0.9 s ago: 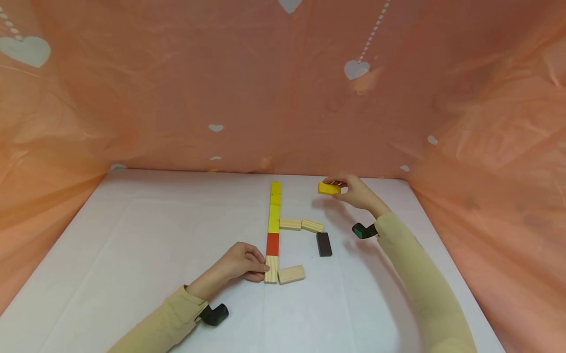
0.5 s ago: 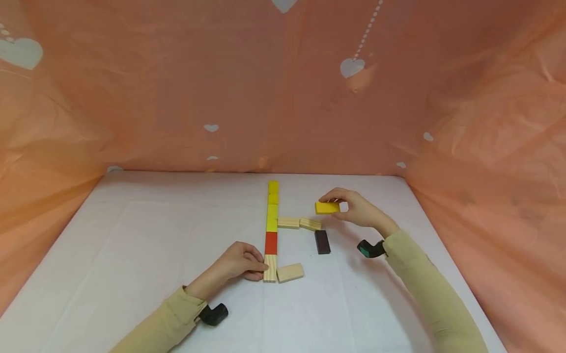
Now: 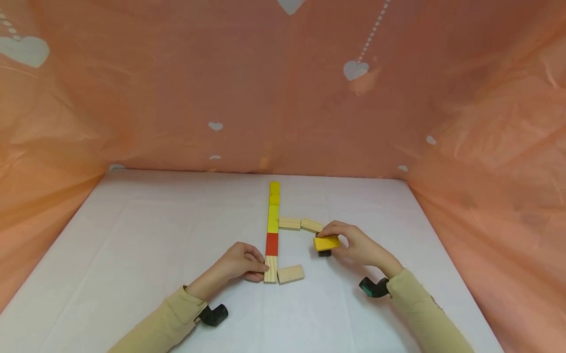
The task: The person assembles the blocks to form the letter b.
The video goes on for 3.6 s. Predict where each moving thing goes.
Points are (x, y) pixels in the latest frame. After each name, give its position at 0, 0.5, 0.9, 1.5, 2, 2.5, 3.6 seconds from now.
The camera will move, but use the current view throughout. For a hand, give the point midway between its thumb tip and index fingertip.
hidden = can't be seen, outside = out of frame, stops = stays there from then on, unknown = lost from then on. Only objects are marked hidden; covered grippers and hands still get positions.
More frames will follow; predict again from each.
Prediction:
yellow wooden block: (327, 242) (324, 262) (321, 268) (317, 269) stops
right hand: (322, 244) (320, 263) (316, 269) (312, 269) (317, 264) stops

